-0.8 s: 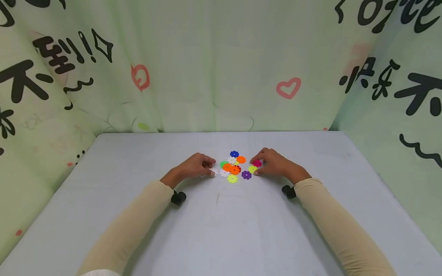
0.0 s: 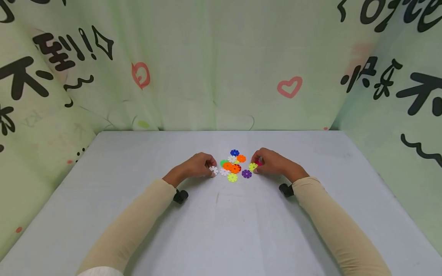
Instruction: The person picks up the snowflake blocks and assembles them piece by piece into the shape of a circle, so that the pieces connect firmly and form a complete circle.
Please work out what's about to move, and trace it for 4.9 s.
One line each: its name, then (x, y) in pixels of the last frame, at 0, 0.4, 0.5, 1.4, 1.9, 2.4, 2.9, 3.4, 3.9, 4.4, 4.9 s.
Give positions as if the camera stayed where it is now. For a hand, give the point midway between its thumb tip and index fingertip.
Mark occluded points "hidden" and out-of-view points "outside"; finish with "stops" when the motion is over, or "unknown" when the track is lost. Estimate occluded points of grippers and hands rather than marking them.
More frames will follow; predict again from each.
white snowflake block: (214, 170) (214, 170) (214, 169) (222, 162) (225, 159) (227, 159) (227, 158) (227, 158) (224, 160) (223, 167) (216, 168)
yellow snowflake block: (253, 166) (254, 165) (254, 164) (254, 160) (240, 158) (236, 159) (235, 159) (235, 159) (231, 160) (228, 164) (222, 163)
left hand: (221, 171) (221, 170) (221, 170) (229, 160) (231, 156) (234, 155) (234, 155) (234, 155) (232, 157) (231, 165) (229, 158)
right hand: (258, 167) (259, 165) (259, 164) (260, 159) (247, 157) (243, 157) (242, 159) (243, 160) (240, 161) (244, 163) (261, 166)

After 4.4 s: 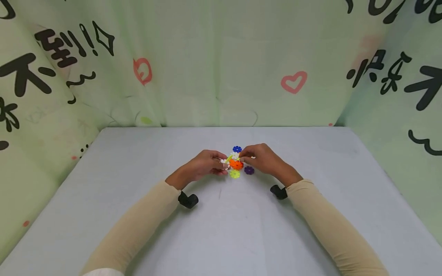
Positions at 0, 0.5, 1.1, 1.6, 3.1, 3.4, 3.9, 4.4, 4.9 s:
pink snowflake block: hidden (260, 164) (261, 163) (259, 164) (239, 156) (239, 156) (237, 155) (235, 157) (232, 158)
right hand: (246, 159) (263, 163) (265, 164) (264, 162) (245, 152) (246, 153) (244, 151) (242, 155) (244, 156)

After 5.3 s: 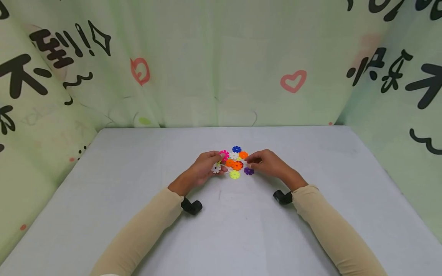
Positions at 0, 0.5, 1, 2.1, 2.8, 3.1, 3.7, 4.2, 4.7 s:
pink snowflake block: (224, 155) (223, 159) (225, 160) (228, 162) (231, 162) (229, 162) (225, 162) stops
purple snowflake block: (249, 171) (248, 171) (249, 173) (236, 157) (236, 159) (235, 159) (230, 159) stops
right hand: (253, 163) (251, 172) (253, 171) (243, 156) (243, 157) (242, 158) (239, 159) stops

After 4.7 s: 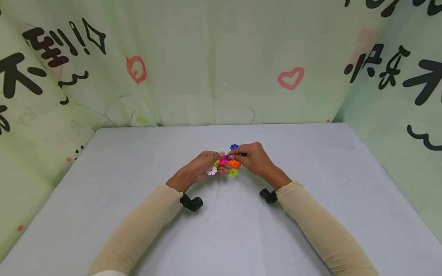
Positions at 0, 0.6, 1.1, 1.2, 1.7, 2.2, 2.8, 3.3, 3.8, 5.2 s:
white snowflake block: (212, 170) (211, 171) (211, 177) (212, 177) (214, 177) (216, 177) (217, 177) (217, 176) (215, 178) (210, 181)
yellow snowflake block: (217, 164) (216, 165) (214, 170) (214, 170) (214, 169) (216, 168) (218, 169) (218, 169) (216, 170) (210, 173)
pink snowflake block: (223, 162) (222, 162) (218, 164) (218, 164) (218, 164) (219, 164) (221, 164) (221, 163) (219, 165) (212, 167)
purple snowflake block: (227, 158) (225, 158) (223, 160) (223, 159) (223, 157) (223, 158) (225, 158) (225, 157) hidden (215, 161)
orange snowflake block: hidden hidden (241, 153) (241, 153) (242, 153) (237, 153) (232, 154) (231, 152) (227, 154) (220, 157)
right hand: (236, 156) (234, 156) (246, 151) (246, 150) (247, 154) (244, 150) (239, 151) (238, 149) (236, 151) (242, 159)

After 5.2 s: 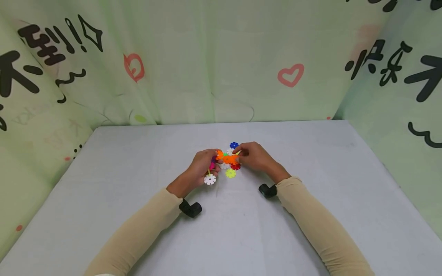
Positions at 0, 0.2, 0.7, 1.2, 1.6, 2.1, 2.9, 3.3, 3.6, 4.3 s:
white snowflake block: (210, 179) (210, 180) (212, 182) (211, 182) (211, 181) (216, 189) (220, 188) stops
yellow snowflake block: (209, 172) (210, 173) (212, 174) (211, 174) (210, 173) (214, 181) (215, 181) stops
pink snowflake block: (212, 166) (214, 167) (214, 169) (214, 169) (213, 167) (212, 174) stops
purple snowflake block: (215, 159) (216, 161) (217, 162) (216, 163) (216, 162) (215, 166) stops
orange snowflake block: (234, 159) (234, 156) (231, 154) (230, 154) (227, 154) (226, 156) stops
red snowflake block: (235, 166) (235, 166) (235, 166) (235, 166) (235, 166) (235, 166) (234, 165) (235, 164) (235, 164) (234, 151)

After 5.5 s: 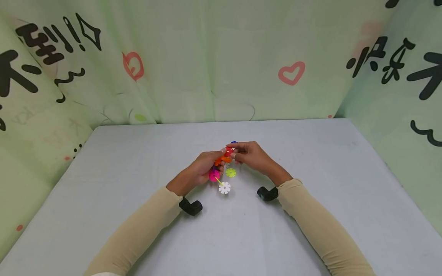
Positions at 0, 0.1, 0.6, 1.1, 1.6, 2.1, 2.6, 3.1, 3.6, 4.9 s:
white snowflake block: (224, 187) (223, 188) (219, 189) (220, 191) (220, 193) (221, 194) (223, 193) (228, 192) (227, 191) (235, 194)
yellow snowflake block: (219, 181) (218, 182) (213, 183) (214, 186) (214, 188) (214, 189) (217, 187) (221, 187) (220, 186) (227, 192)
pink snowflake block: (215, 176) (213, 175) (209, 177) (209, 181) (209, 182) (209, 184) (211, 183) (213, 183) (214, 183) (219, 190)
purple snowflake block: (215, 168) (214, 169) (210, 169) (209, 173) (209, 175) (209, 176) (210, 175) hidden hidden (214, 183)
orange snowflake block: (218, 162) (217, 162) (213, 162) (212, 165) (211, 166) (212, 167) (213, 167) (214, 167) (214, 167) (211, 177)
orange snowflake block: hidden hidden (218, 157) (216, 159) (216, 160) (216, 161) (217, 161) (217, 160) (217, 160) (212, 169)
red snowflake block: (229, 151) (228, 151) (222, 152) (221, 155) (220, 156) (221, 157) (221, 158) (220, 156) (221, 156) (215, 163)
right hand: (235, 151) (235, 151) (240, 151) (244, 145) (238, 148) (239, 151) stops

